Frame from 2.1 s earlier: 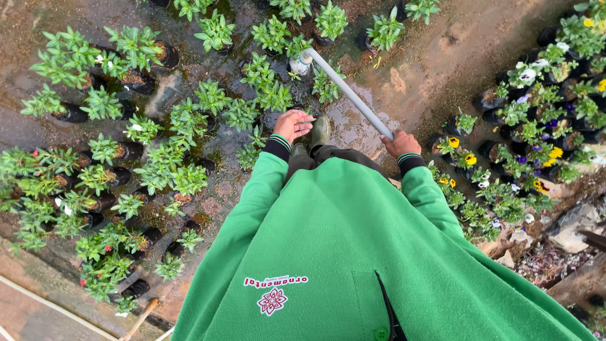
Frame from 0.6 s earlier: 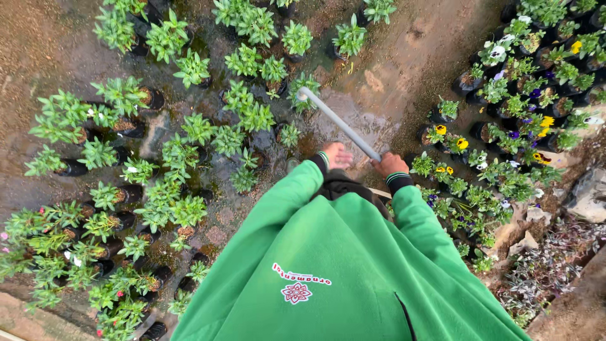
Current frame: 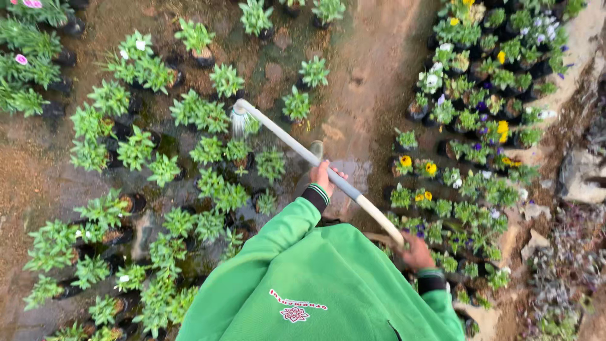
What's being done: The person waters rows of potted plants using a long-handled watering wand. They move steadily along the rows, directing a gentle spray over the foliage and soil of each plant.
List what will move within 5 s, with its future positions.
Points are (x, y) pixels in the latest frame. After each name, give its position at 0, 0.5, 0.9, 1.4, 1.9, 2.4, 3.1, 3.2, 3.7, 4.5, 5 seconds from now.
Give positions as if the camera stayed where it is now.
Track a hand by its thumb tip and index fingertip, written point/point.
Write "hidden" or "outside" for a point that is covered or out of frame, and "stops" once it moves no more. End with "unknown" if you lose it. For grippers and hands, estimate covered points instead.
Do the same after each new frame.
grey watering wand with hose: (298, 148) (302, 105) (283, 101) (279, 113) (233, 175) (214, 216) (200, 216) (198, 216) (191, 215) (179, 207) (175, 207)
left hand: (329, 160)/(329, 164) (352, 152)/(338, 144) (342, 136)/(327, 127) (329, 123)/(322, 122) (271, 166)/(268, 170) (238, 190)/(239, 193) (236, 188)/(236, 192) (236, 187)/(236, 192) (230, 186)/(232, 188) (211, 182)/(213, 184) (212, 180)/(214, 184)
right hand: (396, 240)/(400, 234) (375, 218)/(383, 220) (389, 198)/(398, 203) (435, 171)/(452, 177) (347, 180)/(354, 175) (300, 188)/(304, 180) (257, 209)/(259, 197) (254, 208)/(257, 196) (239, 195)/(246, 188) (237, 186)/(244, 182) (226, 187)/(236, 186)

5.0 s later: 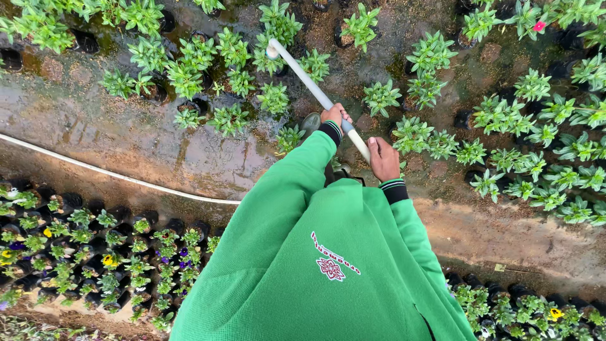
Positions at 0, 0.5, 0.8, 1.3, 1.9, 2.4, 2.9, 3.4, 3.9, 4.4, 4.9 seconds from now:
grey watering wand with hose: (311, 85) (313, 84) (316, 72) (317, 74) (315, 71) (316, 26) (315, 19) (319, 18) (336, 25) (339, 21) (350, 26)
left hand: (342, 105)/(340, 109) (344, 104)/(343, 107) (346, 96)/(345, 100) (347, 97)/(344, 100) (346, 99)/(343, 100) (344, 56)/(342, 58) (345, 55)/(343, 58) (346, 56)/(343, 60) (360, 63)/(359, 66) (364, 64)/(361, 66) (373, 66)/(371, 69)
right hand: (372, 139)/(369, 144) (370, 137)/(370, 143) (370, 137)/(369, 144) (371, 135)/(371, 142) (372, 136)/(372, 141) (373, 146)/(376, 145) (373, 153)/(375, 154) (378, 153)/(379, 154) (384, 152)/(386, 154) (387, 155)/(387, 156) (387, 154)/(389, 150)

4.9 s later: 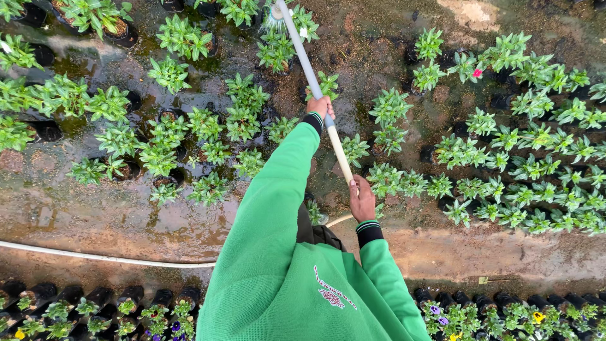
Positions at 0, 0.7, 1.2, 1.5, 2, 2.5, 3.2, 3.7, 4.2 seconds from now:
grey watering wand with hose: (305, 63) (318, 90) (314, 91) (314, 91) (323, 76) (325, 58) (327, 62) (316, 104) (302, 150)
left hand: (330, 97)/(328, 100) (343, 115)/(340, 120) (340, 117)/(335, 119) (338, 118)/(335, 119) (346, 107)/(342, 110) (345, 90)/(343, 95) (348, 102)/(343, 104) (341, 130)/(333, 129) (345, 168)/(345, 172)
right hand: (353, 181)/(354, 176) (359, 176)/(364, 184) (358, 175)/(361, 188) (357, 176)/(360, 188) (361, 179)/(367, 178) (369, 186)/(374, 185) (370, 180)/(372, 181) (356, 159)/(356, 155) (345, 186)/(357, 186)

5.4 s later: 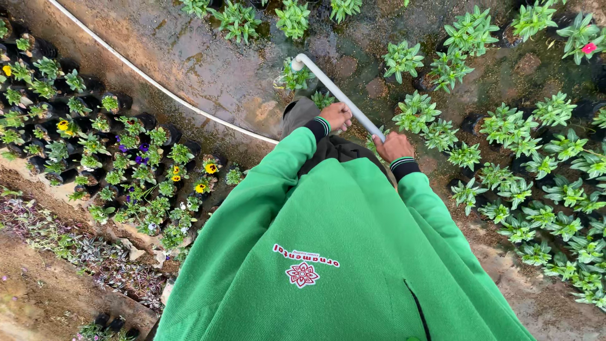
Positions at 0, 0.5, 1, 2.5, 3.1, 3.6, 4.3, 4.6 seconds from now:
grey watering wand with hose: (341, 97) (340, 99) (363, 80) (386, 55) (431, 71) (439, 76) (446, 69) (447, 86)
left hand: (350, 114)/(351, 116) (349, 112)/(350, 114) (337, 112)/(339, 114) (320, 110)/(322, 112) (361, 101)/(362, 103) (372, 91)/(374, 94) (367, 85)/(370, 87) (353, 87)/(355, 88)
right hand: (375, 136)/(391, 142) (373, 138)/(389, 143) (384, 128)/(396, 136) (399, 109)/(411, 120) (433, 123)/(445, 138) (439, 122)/(453, 137) (443, 119)/(455, 134) (441, 128)/(451, 145)

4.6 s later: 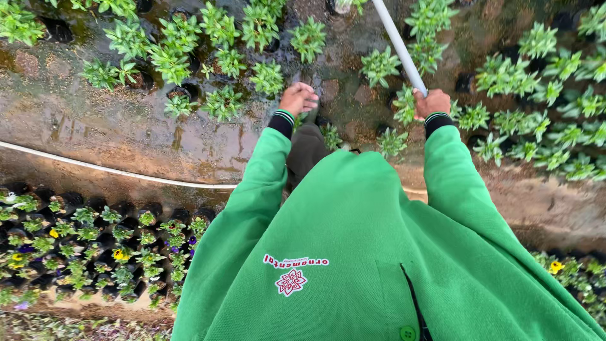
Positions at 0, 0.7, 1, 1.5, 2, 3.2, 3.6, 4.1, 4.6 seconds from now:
grey watering wand with hose: (398, 44) (375, 97) (364, 110) (360, 105) (358, 106) (377, 83) (367, 82) (359, 80) (367, 73)
left hand: (308, 90)/(311, 90) (298, 90)/(301, 89) (300, 94)/(303, 93) (297, 94)/(300, 95) (300, 86)/(303, 87) (313, 78)/(316, 79) (325, 83)/(327, 84) (342, 98)/(342, 100) (360, 106)/(360, 109)
right hand: (411, 86)/(430, 97) (413, 140)/(425, 153) (401, 143)/(414, 154) (390, 136)/(404, 144) (388, 139)/(403, 145) (390, 125)/(400, 134) (380, 126)/(392, 137) (374, 128)/(385, 140) (374, 129)/(382, 144)

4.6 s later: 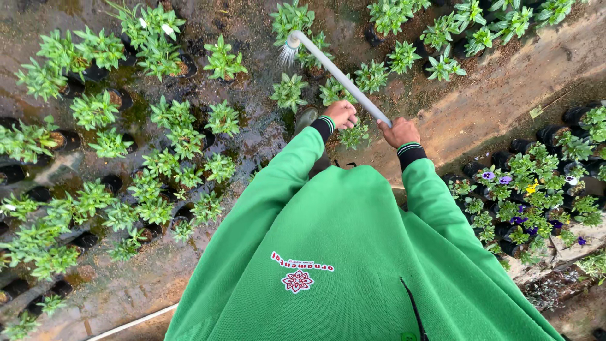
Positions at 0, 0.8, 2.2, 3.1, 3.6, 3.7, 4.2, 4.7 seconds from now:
grey watering wand with hose: (342, 80) (347, 73) (360, 102) (370, 106) (376, 115) (376, 116) (381, 114) (385, 119)
left hand: (353, 110)/(355, 112) (372, 115)/(373, 118) (336, 119)/(339, 121) (358, 131)/(360, 133) (358, 138)/(361, 139) (356, 139)/(359, 140) (335, 130)/(340, 130) (348, 138)/(350, 140)
right hand: (378, 122)/(394, 128) (379, 120)/(394, 127) (388, 140)/(402, 147) (398, 146)/(410, 154) (404, 155)/(416, 163) (404, 155)/(417, 162) (406, 155)/(418, 162) (411, 158)/(423, 166)

